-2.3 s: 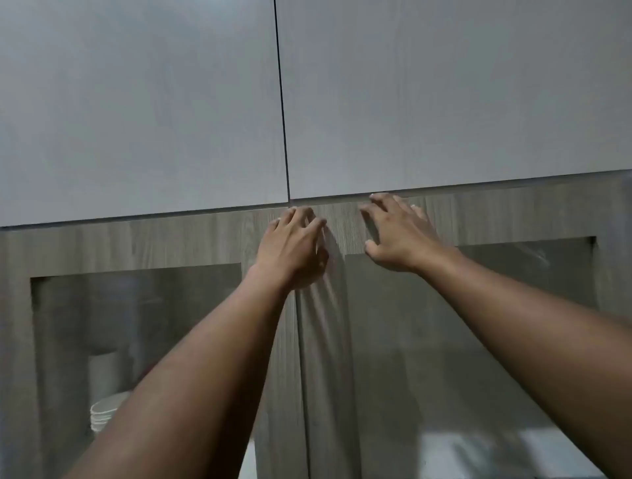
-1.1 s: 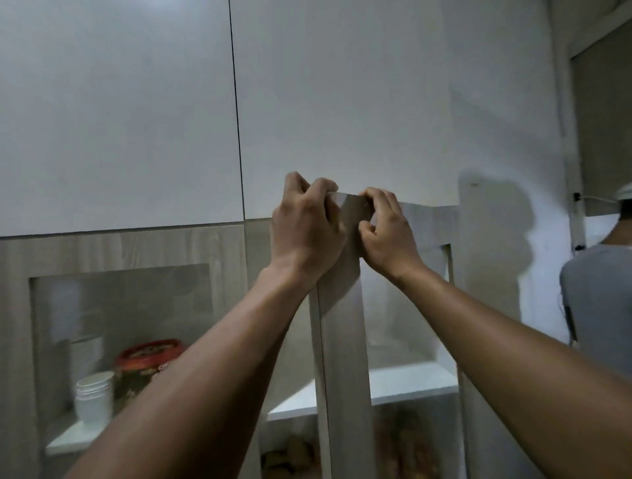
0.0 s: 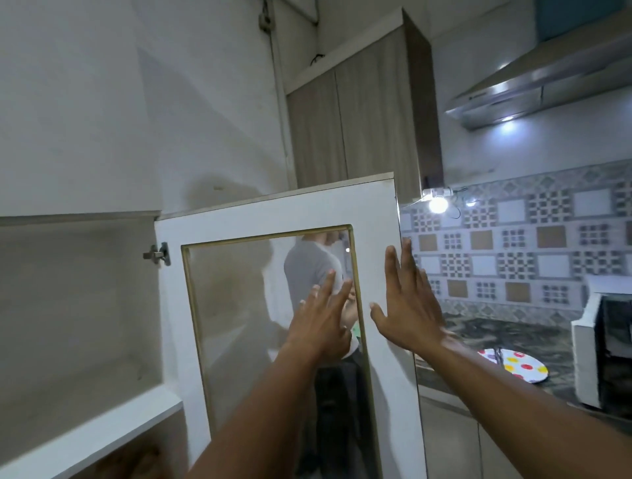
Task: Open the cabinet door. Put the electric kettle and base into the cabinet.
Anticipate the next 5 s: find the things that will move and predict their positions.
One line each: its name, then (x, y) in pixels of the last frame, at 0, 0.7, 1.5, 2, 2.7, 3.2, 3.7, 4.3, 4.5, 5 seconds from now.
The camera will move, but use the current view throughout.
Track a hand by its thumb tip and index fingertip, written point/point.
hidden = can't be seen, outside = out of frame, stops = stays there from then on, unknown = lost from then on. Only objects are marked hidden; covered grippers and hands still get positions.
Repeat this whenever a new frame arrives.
glass-paneled wooden cabinet door: (286, 346) (296, 376) hidden hidden hidden hidden hidden hidden hidden (156, 430)
left hand: (351, 327)/(348, 276) (318, 352)/(315, 297) unknown
right hand: (367, 303)/(396, 247) (333, 319)/(334, 264) unknown

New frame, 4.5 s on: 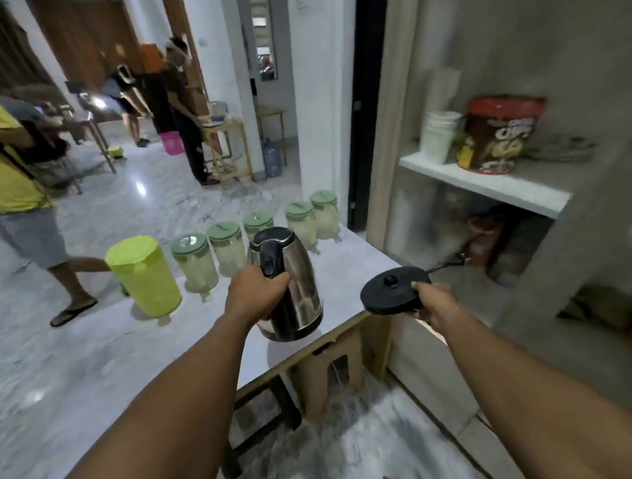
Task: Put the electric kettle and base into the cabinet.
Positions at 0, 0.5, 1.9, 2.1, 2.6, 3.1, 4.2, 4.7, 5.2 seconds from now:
steel electric kettle: (284, 283) outside outside outside outside outside outside outside outside
black round kettle base with cord: (395, 289) outside outside outside outside outside outside stops
left hand: (288, 278)/(276, 294) outside/(628, 244) outside outside outside outside outside outside outside
right hand: (409, 287)/(416, 289) outside outside outside outside outside outside outside outside

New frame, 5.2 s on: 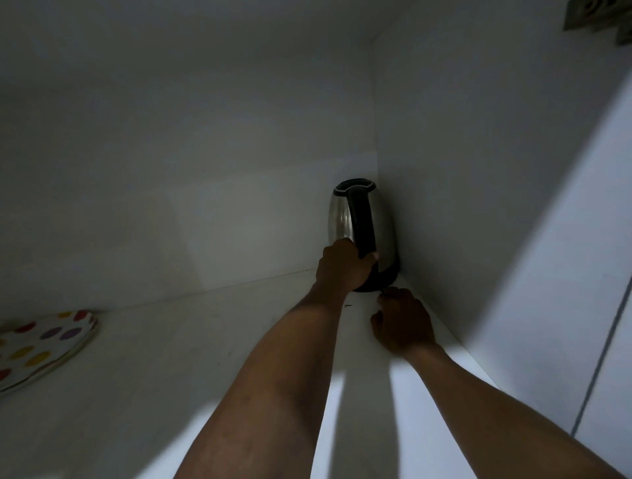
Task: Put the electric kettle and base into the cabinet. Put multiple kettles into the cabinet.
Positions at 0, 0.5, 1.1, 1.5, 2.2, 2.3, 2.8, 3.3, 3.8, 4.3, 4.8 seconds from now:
translucent pitcher with green lid: hidden hidden hidden hidden outside outside outside outside hidden (225, 396) (290, 260)
translucent pitcher with green lid: hidden hidden hidden hidden hidden outside outside hidden hidden (201, 357) (259, 270)
left hand: (379, 253)/(357, 255) (325, 311)/(303, 296) unknown
right hand: (379, 314)/(381, 304) (355, 344)/(356, 326) unknown

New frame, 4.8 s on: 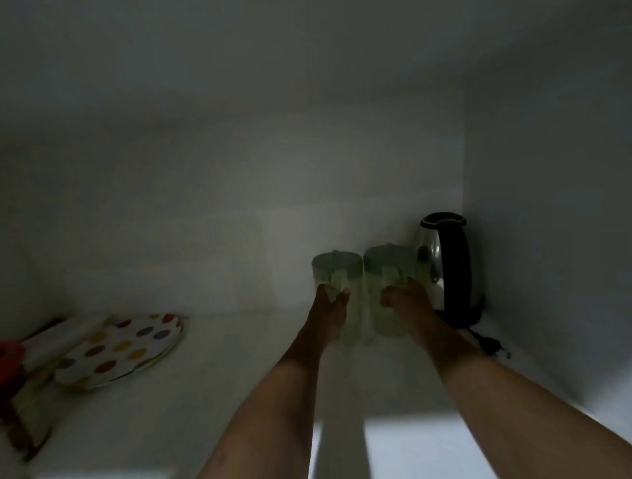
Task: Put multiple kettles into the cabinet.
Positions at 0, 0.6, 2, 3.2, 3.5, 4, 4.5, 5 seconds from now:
translucent pitcher with green lid: (339, 294) (318, 293) stops
translucent pitcher with green lid: hidden hidden hidden hidden hidden hidden (268, 297) (263, 279)
translucent pitcher with green lid: hidden hidden hidden hidden hidden outside (249, 305) (247, 291)
left hand: (348, 287)/(337, 287) (355, 310)/(326, 299) unknown
right hand: (381, 298)/(388, 292) (381, 292)/(412, 283) unknown

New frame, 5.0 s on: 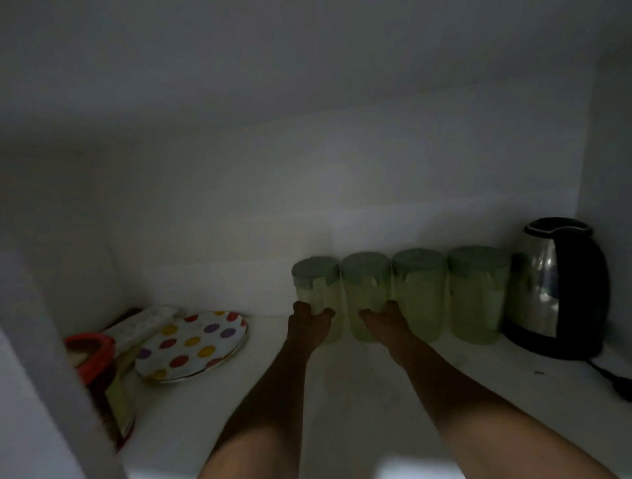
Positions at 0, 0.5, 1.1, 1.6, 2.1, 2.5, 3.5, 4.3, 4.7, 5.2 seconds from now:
translucent pitcher with green lid: (367, 295) (350, 296) stops
translucent pitcher with green lid: hidden hidden hidden hidden hidden hidden outside (494, 339) (491, 337) (489, 335)
large lime-green pitcher: hidden hidden hidden hidden hidden hidden outside (410, 325) (411, 325) (410, 330)
left hand: (333, 310)/(312, 309) (311, 445)/(305, 437) unknown
right hand: (360, 310)/(383, 304) (340, 389)/(344, 382) unknown

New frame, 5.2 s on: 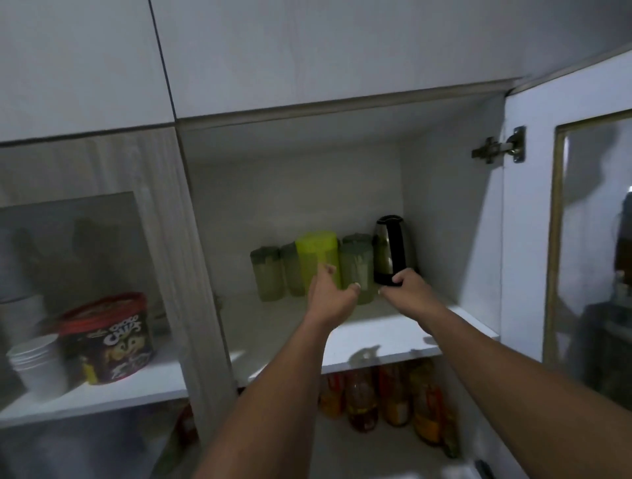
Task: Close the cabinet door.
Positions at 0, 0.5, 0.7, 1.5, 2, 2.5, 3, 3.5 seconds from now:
glass-paneled wooden cabinet door: (576, 286) (576, 286) (576, 286) outside outside (437, 387) (388, 328) (372, 286)
left hand: (358, 283)/(337, 272) (550, 333)/(497, 284) outside unknown
right hand: (380, 288)/(392, 280) outside outside unknown

